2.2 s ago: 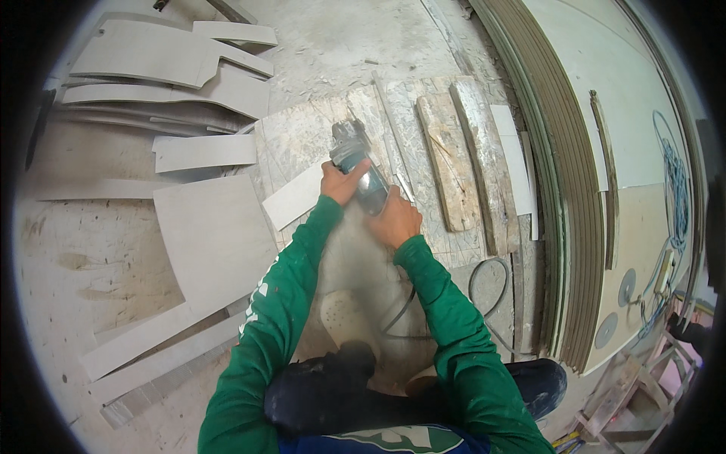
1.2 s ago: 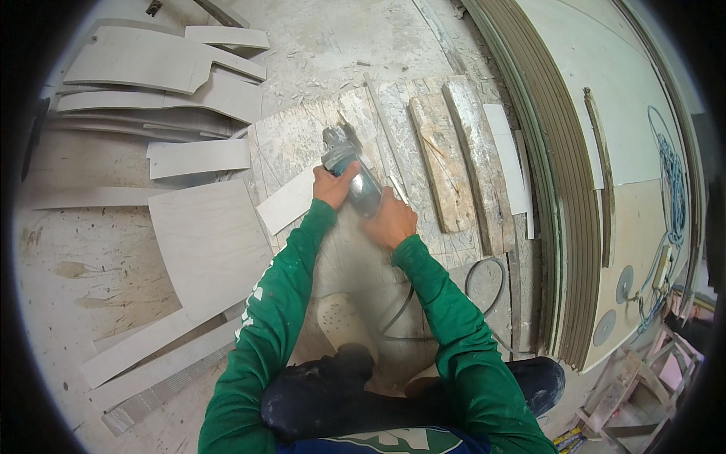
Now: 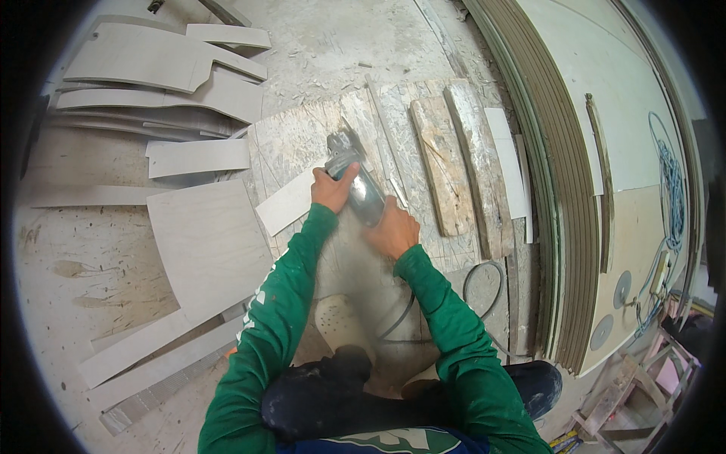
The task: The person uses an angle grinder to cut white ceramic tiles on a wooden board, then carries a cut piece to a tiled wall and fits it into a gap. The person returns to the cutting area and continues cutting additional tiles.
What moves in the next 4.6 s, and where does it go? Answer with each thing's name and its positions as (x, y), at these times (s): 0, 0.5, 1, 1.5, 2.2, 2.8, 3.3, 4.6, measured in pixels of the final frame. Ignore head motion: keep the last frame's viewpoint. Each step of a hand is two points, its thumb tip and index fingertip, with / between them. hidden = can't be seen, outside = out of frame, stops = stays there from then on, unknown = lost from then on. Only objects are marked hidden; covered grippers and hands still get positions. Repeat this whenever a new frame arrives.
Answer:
teal angle grinder: (356, 179) (357, 183) (360, 187) (360, 187) (362, 192) stops
left hand: (359, 166)/(326, 174) (359, 168)/(326, 175) (360, 171)/(328, 178) (362, 172)/(329, 179) (359, 176)/(327, 175) (363, 181)/(309, 160) stops
right hand: (369, 226)/(388, 210) (370, 231)/(389, 213) (370, 233)/(389, 215) (371, 235)/(390, 216) (374, 239)/(394, 222) stops

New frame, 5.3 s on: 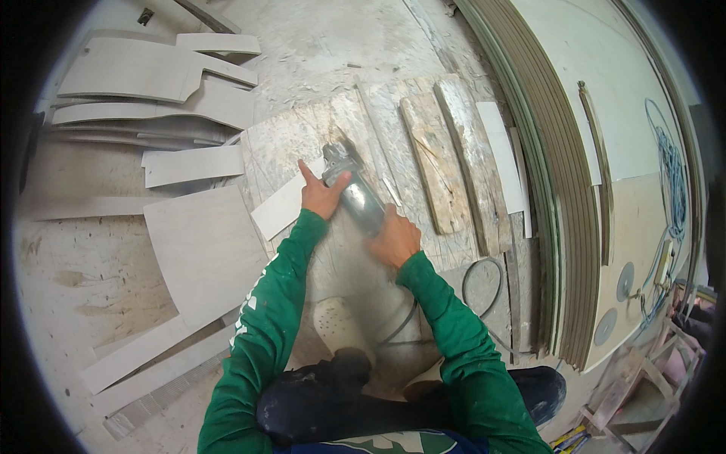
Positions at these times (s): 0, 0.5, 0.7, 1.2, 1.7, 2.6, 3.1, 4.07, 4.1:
teal angle grinder: (354, 191) (350, 183) (345, 179) (344, 174) (343, 174) (345, 177) stops
left hand: (350, 175)/(297, 164) (342, 164)/(296, 161) (335, 161)/(290, 158) (332, 155)/(290, 158) (332, 154)/(291, 157) (333, 160)/(291, 155) stops
right hand: (371, 238)/(388, 218) (364, 230)/(382, 211) (358, 227)/(378, 208) (356, 221)/(376, 202) (356, 221)/(376, 201) (357, 224)/(377, 205) stops

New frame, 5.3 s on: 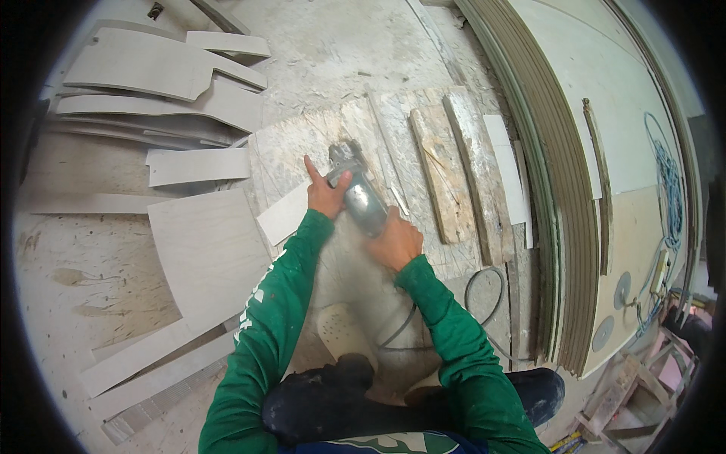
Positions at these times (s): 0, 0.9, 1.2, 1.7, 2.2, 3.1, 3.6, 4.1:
teal angle grinder: (358, 191) (375, 178) (415, 182) (357, 175) (346, 180) (348, 161) stops
white rectangular tile piece: (295, 207) (314, 195) (317, 192) (254, 212) (271, 242) hidden hidden hidden
left hand: (351, 172)/(303, 158) (336, 209)/(298, 170) (319, 218)/(300, 173) (272, 249)/(206, 223) (284, 278)/(210, 254) unknown
right hand: (371, 239)/(390, 219) (371, 229)/(390, 208) (408, 231)/(433, 209) (367, 224)/(392, 197) (351, 229)/(376, 196) unknown

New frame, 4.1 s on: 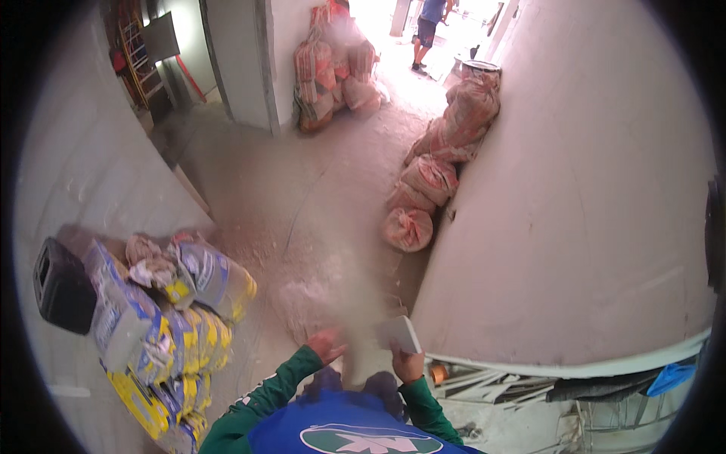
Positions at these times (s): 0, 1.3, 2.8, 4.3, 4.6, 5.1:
white rectangular tile piece: (398, 336) (416, 149) (491, 102) (597, 177) (602, 198) (608, 230)
left hand: (344, 348)/(339, 326) (379, 88)/(377, 87) (462, 78)/(460, 80) (589, 171)/(589, 174) (601, 185)/(600, 188) (610, 211)/(608, 213)
right hand: (393, 342)/(394, 338) (411, 151)/(414, 155) (487, 99)/(486, 102) (597, 177)/(598, 180) (603, 197)/(599, 197) (610, 229)/(605, 227)

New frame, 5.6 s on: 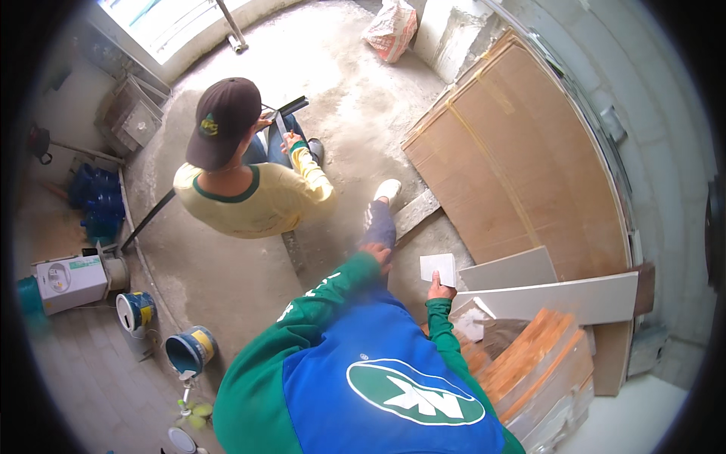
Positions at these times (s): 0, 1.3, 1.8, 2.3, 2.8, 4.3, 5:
white rectangular tile piece: (438, 270) outside outside outside outside outside outside
left hand: (387, 269)/(389, 252) (329, 18)/(323, 22) outside outside outside outside outside
right hand: (435, 272)/(439, 275) outside outside outside outside/(468, 2) outside outside

